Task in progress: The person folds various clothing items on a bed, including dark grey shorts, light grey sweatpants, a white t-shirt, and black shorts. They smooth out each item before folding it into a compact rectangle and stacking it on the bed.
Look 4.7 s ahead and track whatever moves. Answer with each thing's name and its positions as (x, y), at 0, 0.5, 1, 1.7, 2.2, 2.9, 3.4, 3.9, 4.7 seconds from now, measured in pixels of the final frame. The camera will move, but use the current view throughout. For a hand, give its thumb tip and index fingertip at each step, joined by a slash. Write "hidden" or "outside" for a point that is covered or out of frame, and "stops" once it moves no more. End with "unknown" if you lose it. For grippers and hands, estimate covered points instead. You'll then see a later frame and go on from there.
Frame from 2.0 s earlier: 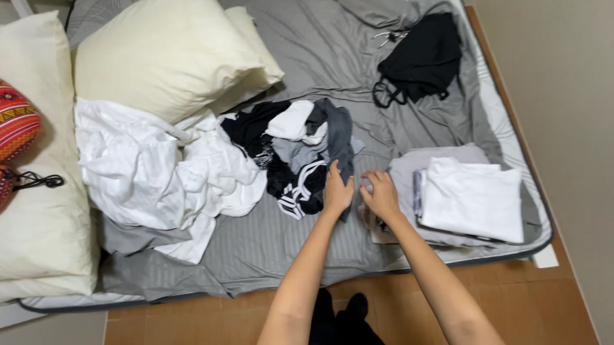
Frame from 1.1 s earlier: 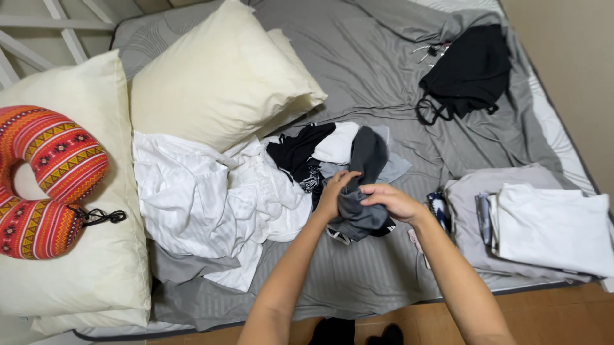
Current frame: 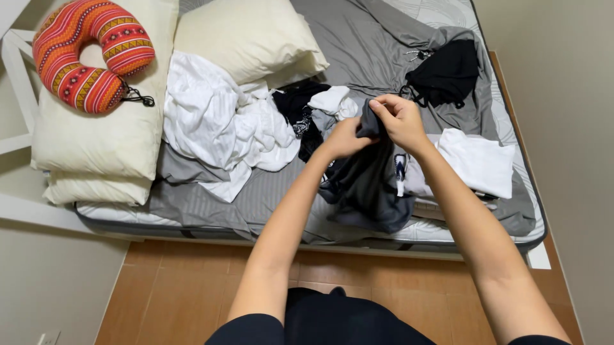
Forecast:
dark grey t-shirt: (369, 177) (314, 171) (320, 156) (306, 175) (336, 156) (312, 171) (320, 127) (309, 120) (311, 191)
left hand: (379, 144)/(372, 122) (315, 122)/(320, 115) (301, 165)/(300, 165) (260, 138)/(261, 130) (208, 145)/(218, 136) (214, 134)/(220, 135) (214, 85)/(217, 76) (210, 124)/(214, 130) (229, 232)/(230, 235)
right hand: (375, 104)/(373, 106) (330, 139)/(329, 120) (348, 111)/(343, 108) (392, 110)/(383, 113) (406, 118)/(409, 110) (395, 171)/(406, 167) (431, 72)/(437, 67) (410, 117)/(409, 126) (385, 216)/(389, 226)

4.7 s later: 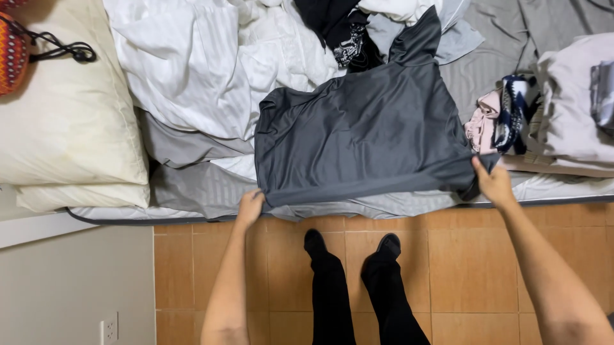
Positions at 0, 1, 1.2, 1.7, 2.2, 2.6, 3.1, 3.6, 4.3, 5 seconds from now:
dark grey t-shirt: (365, 134) (361, 126) (358, 126) (351, 133) (353, 130) (357, 128) (356, 131) (349, 125) (371, 126) (377, 138)
left hand: (263, 197)/(265, 199) (261, 184)/(256, 188) (258, 184)/(251, 187) (395, 139)/(386, 132) (406, 126)/(399, 122) (416, 131)/(411, 127) (408, 155)/(418, 155) (380, 163)/(378, 154) (314, 106)/(313, 100) (283, 115)/(283, 115)
right hand: (474, 160)/(476, 172) (471, 144)/(470, 141) (477, 150)/(476, 148) (435, 127)/(445, 122) (445, 150)/(452, 145) (442, 124)/(451, 100) (460, 147)/(456, 142) (446, 154)/(431, 144) (404, 75)/(391, 63) (457, 103)/(458, 93)

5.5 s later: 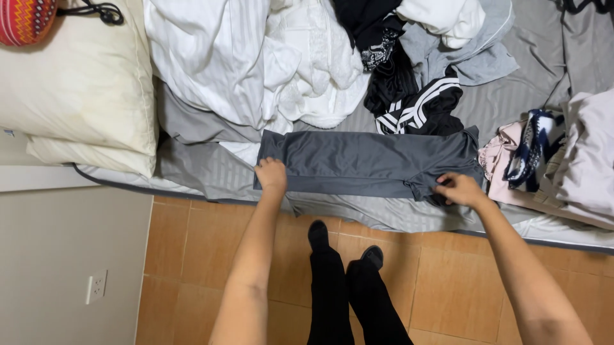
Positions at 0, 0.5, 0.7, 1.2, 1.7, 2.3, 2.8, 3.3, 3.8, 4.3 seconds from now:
dark grey t-shirt: (366, 165) (370, 179) (369, 181) (359, 167) (343, 163) (341, 165) (340, 170) (343, 172) (365, 177) (376, 183)
left hand: (277, 167)/(274, 165) (270, 154)/(261, 158) (245, 151)/(246, 154) (291, 161)/(277, 146) (404, 193)/(407, 187) (389, 175)/(387, 171) (394, 190)/(399, 169) (397, 187)/(391, 166) (273, 170)/(246, 159) (289, 178)/(273, 173)
right hand: (434, 191)/(439, 180) (471, 149)/(477, 152) (496, 155)/(487, 162) (415, 191)/(430, 185) (420, 204)/(422, 199) (439, 172)/(441, 176) (456, 144)/(460, 146) (433, 171)/(440, 158) (388, 181)/(411, 163) (305, 213)/(318, 178)

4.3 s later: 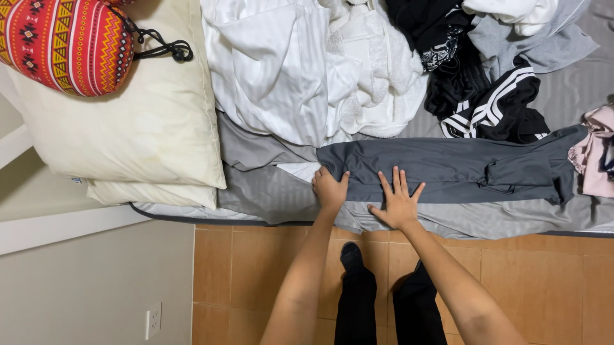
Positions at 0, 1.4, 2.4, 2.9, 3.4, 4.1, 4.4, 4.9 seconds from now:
dark grey t-shirt: (446, 171) (416, 177) (403, 180) (386, 176) (392, 179) (445, 157) (503, 168) outside
left hand: (347, 172)/(330, 167) (404, 174)/(392, 159) (379, 179)/(368, 159) (406, 210)/(396, 165) (379, 178)/(362, 169) (475, 183)/(473, 147) (573, 218)/(565, 189) outside
right hand: (369, 207)/(380, 170) (479, 165)/(480, 163) (375, 177)/(381, 160) (410, 162)/(396, 169) (421, 165)/(440, 167) (536, 151)/(554, 145) outside outside

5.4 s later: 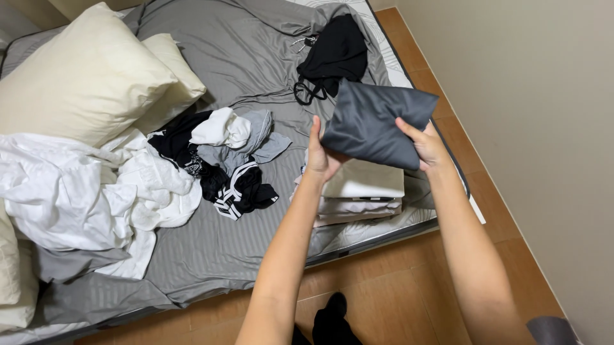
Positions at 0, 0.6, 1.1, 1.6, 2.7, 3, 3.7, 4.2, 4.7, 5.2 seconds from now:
dark grey t-shirt: (377, 125) (365, 161) (364, 163) (364, 155) (386, 119) stops
light grey sweatpants: (248, 144) (248, 144) (248, 144) (248, 144) (248, 144) (273, 125) (230, 155) (230, 93) (204, 123) (191, 144)
left hand: (314, 118)/(352, 118) (367, 167)/(356, 145) (366, 171)/(353, 150) (363, 163)/(348, 141) (251, 169)/(242, 152) (225, 187)/(221, 173) (249, 173)/(252, 175) (200, 80)/(203, 78) (140, 90)/(141, 91) (215, 162)/(184, 110)
right hand: (399, 120)/(398, 106) (358, 174)/(367, 147) (357, 177)/(366, 149) (357, 172)/(365, 142) (269, 175)/(270, 164) (250, 161)/(260, 159) (222, 153)/(219, 157) (273, 89)/(278, 70) (250, 141)/(250, 136) (212, 74)/(200, 83)

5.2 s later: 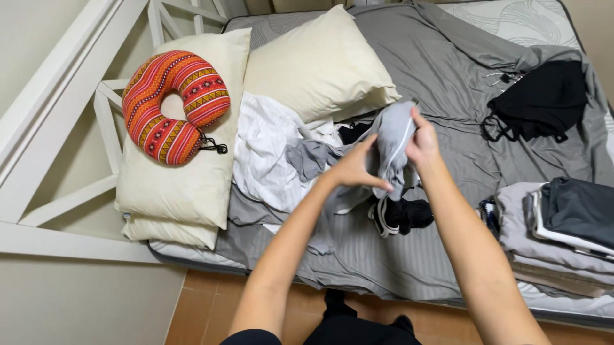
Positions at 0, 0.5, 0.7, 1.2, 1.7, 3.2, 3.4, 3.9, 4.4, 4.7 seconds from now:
light grey sweatpants: (369, 163) (350, 170) (367, 169) (363, 162) (365, 172) (373, 156) (389, 105) (380, 107) (405, 119) (400, 127)
left hand: (387, 188)/(377, 133) (381, 144)/(382, 138) (368, 144)/(368, 141) (342, 125)/(326, 108) (337, 180)/(358, 158) (326, 97)/(326, 91) (351, 52)/outside (360, 95)/(334, 84) (364, 102)/(370, 87) (359, 104)/(375, 91)
right hand: (410, 110)/(393, 112) (377, 155)/(377, 138) (427, 136)/(426, 128) (459, 157)/(445, 143) (448, 173)/(450, 161) (461, 128)/(450, 117) (542, 22)/(547, 15) (496, 105)/(484, 94) (504, 60)/(525, 76) (485, 84)/(478, 69)

